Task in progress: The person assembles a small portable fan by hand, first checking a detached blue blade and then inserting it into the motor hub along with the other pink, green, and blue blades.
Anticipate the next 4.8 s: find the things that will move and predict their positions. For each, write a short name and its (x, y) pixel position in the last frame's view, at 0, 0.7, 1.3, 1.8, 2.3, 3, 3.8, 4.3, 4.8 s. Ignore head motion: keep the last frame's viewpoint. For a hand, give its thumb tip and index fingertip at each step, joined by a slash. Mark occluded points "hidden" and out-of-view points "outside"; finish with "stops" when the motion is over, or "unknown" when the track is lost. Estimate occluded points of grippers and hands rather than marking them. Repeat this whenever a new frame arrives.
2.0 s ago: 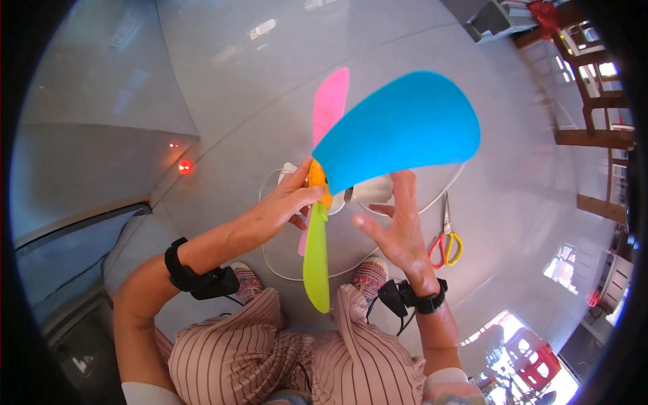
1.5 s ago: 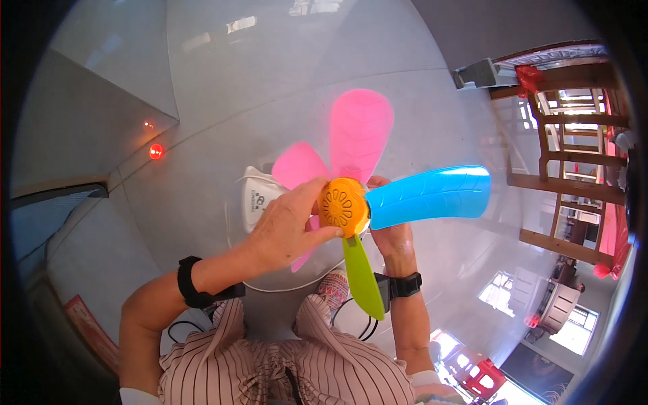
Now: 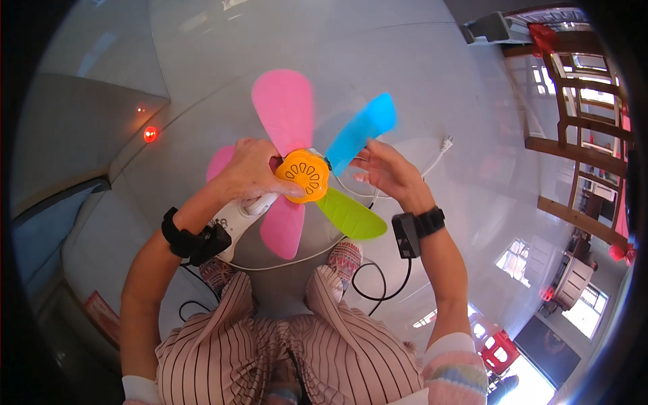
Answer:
small fan with orange hub and pink and green blades: (302, 176) (303, 178) (311, 202) (304, 215) (311, 221) (318, 226) (312, 230) (331, 183) (329, 190)
blue fan blade: (361, 131) (379, 135) (400, 194) (401, 269) (395, 294) (418, 202) (455, 187) (433, 179) (418, 172)
left hand: (296, 196)/(286, 169) (299, 195)/(289, 167) (302, 227)/(295, 184) (292, 215)/(287, 179) (301, 222)/(291, 185) (314, 246)/(311, 196) (301, 249)/(298, 201) (318, 197)/(312, 167) (305, 197)/(306, 141)
right hand: (369, 142)/(352, 138) (350, 151)/(351, 136) (368, 198)/(362, 188) (366, 276)/(360, 246) (347, 280)/(342, 250) (393, 215)/(378, 215) (458, 185)/(450, 184) (441, 176)/(425, 178) (426, 174)/(416, 168)

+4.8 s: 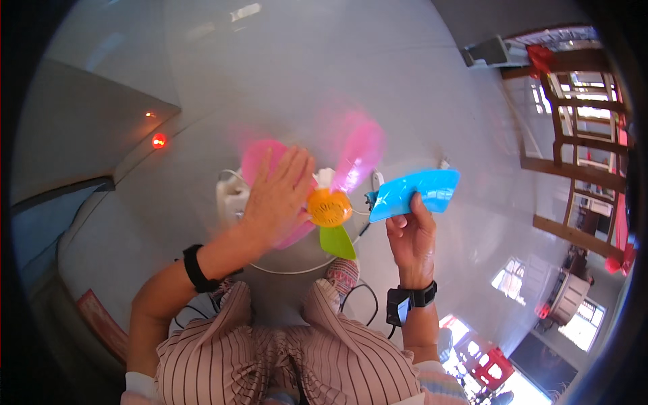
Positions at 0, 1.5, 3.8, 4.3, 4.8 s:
blue fan blade: (413, 192) (180, 178) stops
left hand: (305, 214)/(308, 160) (171, 170)/(178, 169) stops
right hand: (420, 195)/(411, 189) (207, 207)/(212, 196) (208, 210)/(216, 205) stops

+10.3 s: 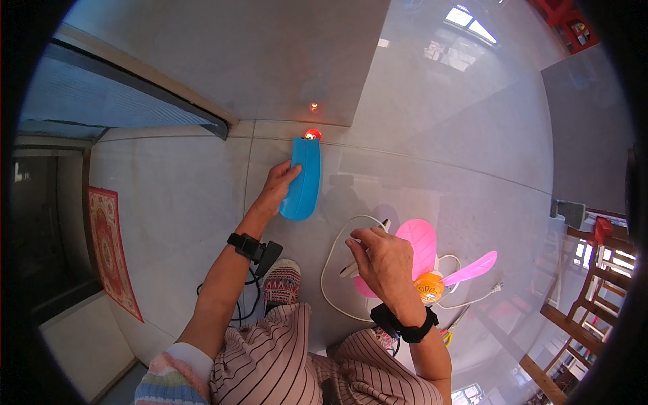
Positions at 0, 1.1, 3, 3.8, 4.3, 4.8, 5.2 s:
blue fan blade: (304, 179) (304, 178) (305, 178) (307, 178) (305, 179) (308, 185) (309, 195)
left hand: (301, 165)/(306, 165) (302, 165)/(307, 167) (304, 165)/(309, 166) (304, 164)/(310, 165) (304, 165)/(309, 167) (302, 176)/(305, 177) (302, 191)/(305, 187)

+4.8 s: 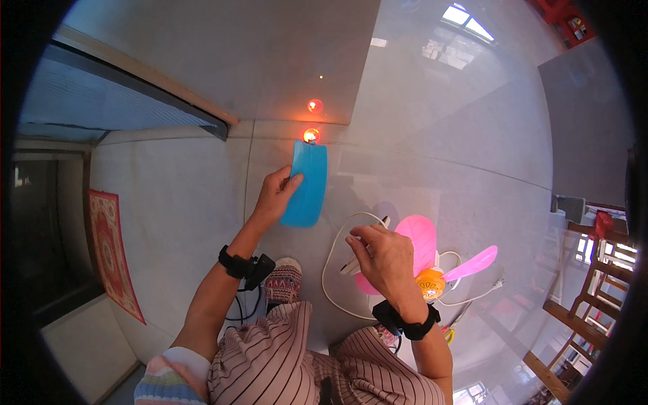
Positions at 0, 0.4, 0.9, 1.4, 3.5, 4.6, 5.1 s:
blue fan blade: (307, 184) (307, 194) (275, 170) (292, 177) stops
left hand: (301, 176)/(303, 177) (301, 190)/(304, 187) (268, 169)/(261, 175) (286, 172)/(281, 172) (288, 159)/(288, 160) (291, 160)/(292, 161) (293, 160)/(294, 162)

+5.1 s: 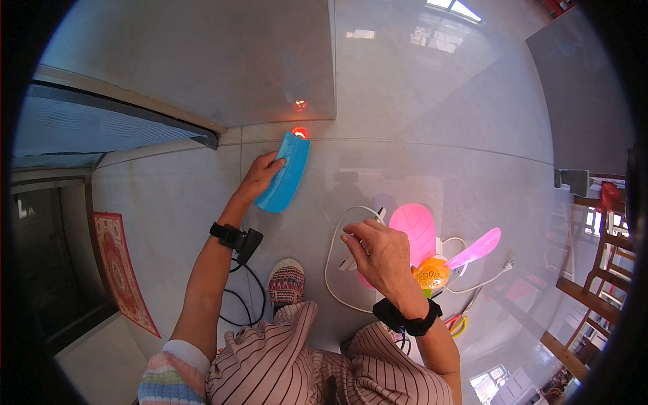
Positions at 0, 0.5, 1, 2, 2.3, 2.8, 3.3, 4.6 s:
blue fan blade: (286, 173) (284, 173) (283, 172) (283, 175) (288, 180) (289, 167) (436, 237) (452, 288)
left hand: (285, 159)/(287, 161) (281, 159)/(283, 163) (281, 159)/(284, 162) (278, 163)/(282, 162) (281, 171)/(290, 166) (278, 167)/(289, 157) (426, 246)/(432, 237) (427, 267)/(432, 249)

